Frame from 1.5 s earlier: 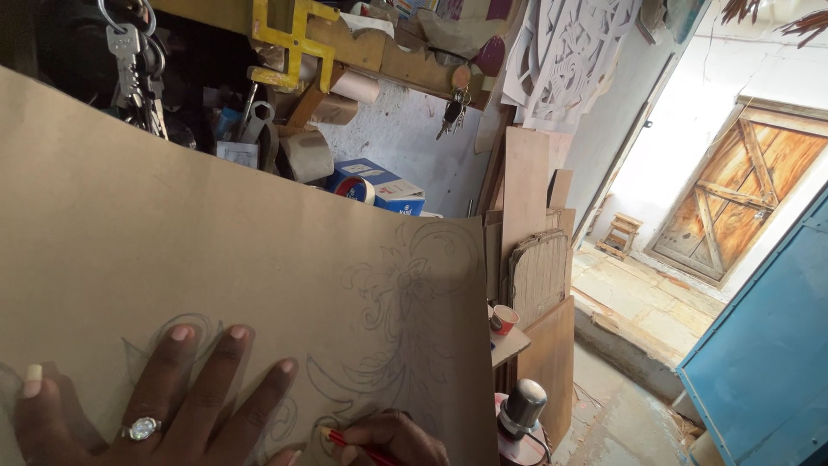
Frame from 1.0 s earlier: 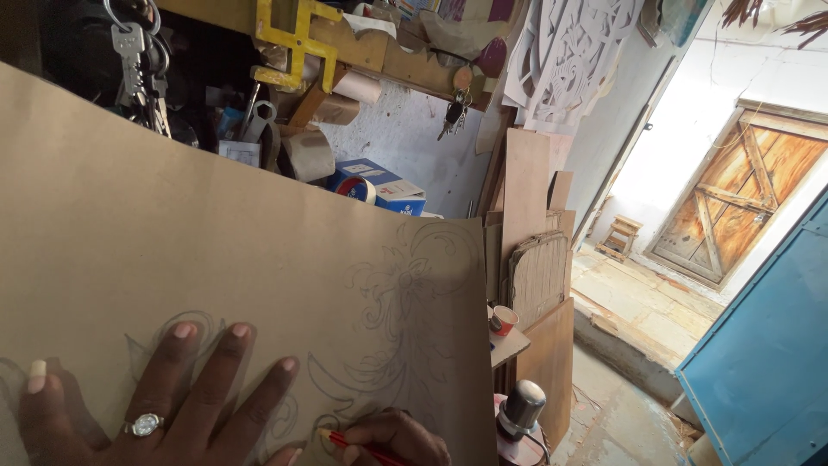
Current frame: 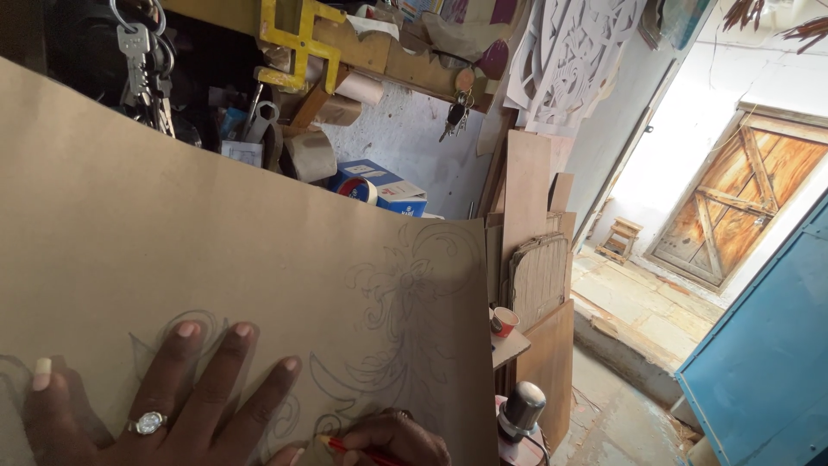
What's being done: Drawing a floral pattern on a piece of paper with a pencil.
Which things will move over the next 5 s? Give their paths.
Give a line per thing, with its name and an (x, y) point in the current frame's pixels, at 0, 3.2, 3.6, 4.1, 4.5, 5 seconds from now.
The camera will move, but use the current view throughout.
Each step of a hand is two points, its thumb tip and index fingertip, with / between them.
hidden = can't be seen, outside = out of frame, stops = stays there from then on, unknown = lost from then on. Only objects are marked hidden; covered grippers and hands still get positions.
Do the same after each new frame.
brown paper with floral drawing: (222, 337) (239, 375) stops
red pencil: (375, 457) outside outside outside outside outside
left hand: outside/(256, 364) (265, 422)/(247, 311) stops
right hand: (349, 441)/(360, 437) outside outside outside outside/(353, 458) (338, 465)/(354, 458)

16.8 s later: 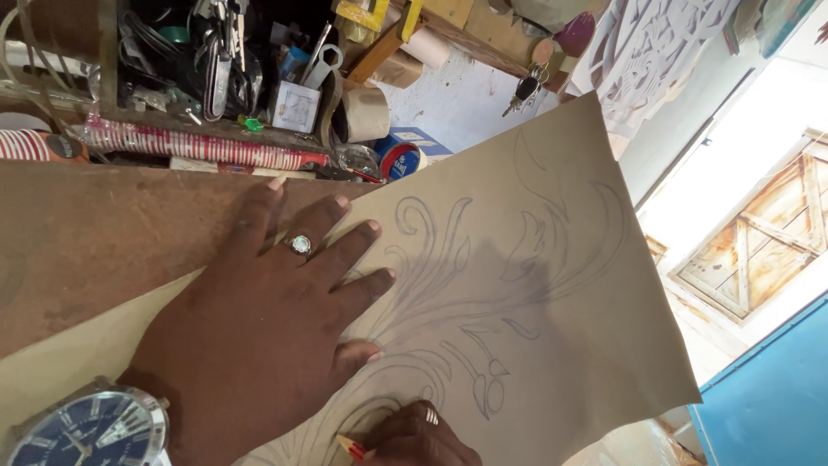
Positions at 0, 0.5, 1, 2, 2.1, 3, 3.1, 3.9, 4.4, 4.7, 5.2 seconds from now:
brown paper with floral drawing: (420, 343) (419, 345) (419, 339) (436, 350) (439, 352) (438, 416) (437, 418) outside outside stops
red pencil: hidden hidden hidden (427, 457) (418, 457) outside outside outside outside outside outside
left hand: (372, 349)/(377, 270) (374, 346)/(382, 273) (374, 330)/(384, 264) outside/(280, 410) outside/(273, 420) outside/(280, 375) outside/(278, 373) (264, 381)/(292, 326) (301, 423)/(289, 333) stops

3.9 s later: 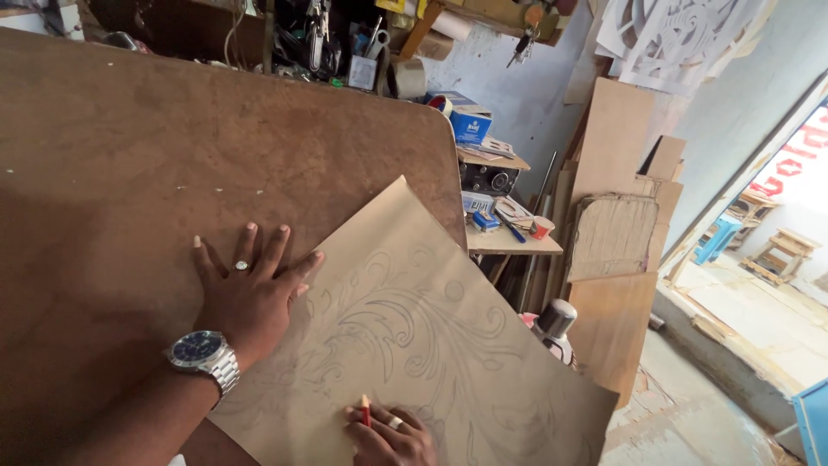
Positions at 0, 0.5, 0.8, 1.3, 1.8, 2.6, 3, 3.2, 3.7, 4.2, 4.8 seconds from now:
red pencil: (366, 417) (382, 390) (374, 377) (368, 379) (368, 378) (368, 378) (371, 374) (368, 376) (378, 365) (384, 359) (384, 357)
left hand: (297, 288)/(318, 253) (319, 315)/(313, 252) stops
right hand: (365, 438)/(357, 426) (353, 372)/(344, 359) (351, 368)/(339, 353) (340, 371)/(335, 360) (343, 371)/(336, 357) (344, 368)/(339, 354) (347, 363)/(340, 351) (348, 365)/(339, 352) (357, 356)/(348, 342) (361, 346)/(354, 335) (364, 344)/(359, 332)

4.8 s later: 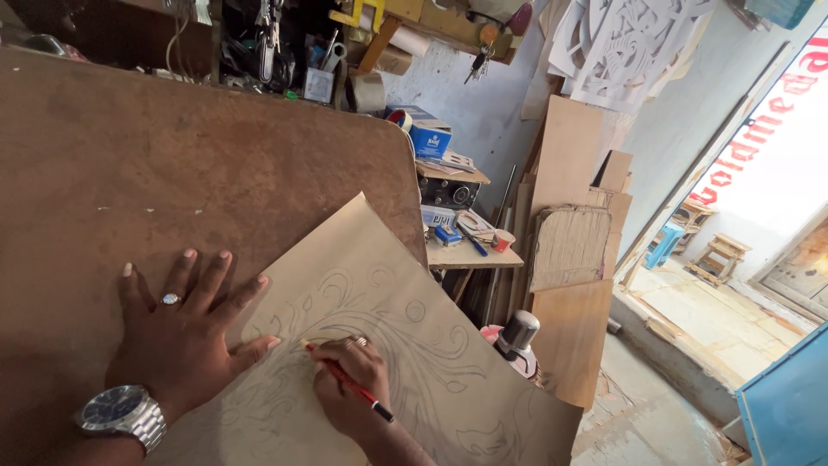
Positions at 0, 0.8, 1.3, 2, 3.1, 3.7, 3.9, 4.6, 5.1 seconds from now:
red pencil: (348, 381) (367, 367) (373, 368) (381, 367) (350, 378) (389, 362) (385, 360) (365, 366) (363, 369)
right hand: (327, 368)/(320, 356) (344, 352)/(340, 341) (355, 350)/(352, 337) (366, 348)/(361, 338) (327, 363)/(322, 355) (368, 338)/(363, 334) (367, 337)/(363, 333) (349, 345)/(347, 335) (341, 350)/(338, 338)

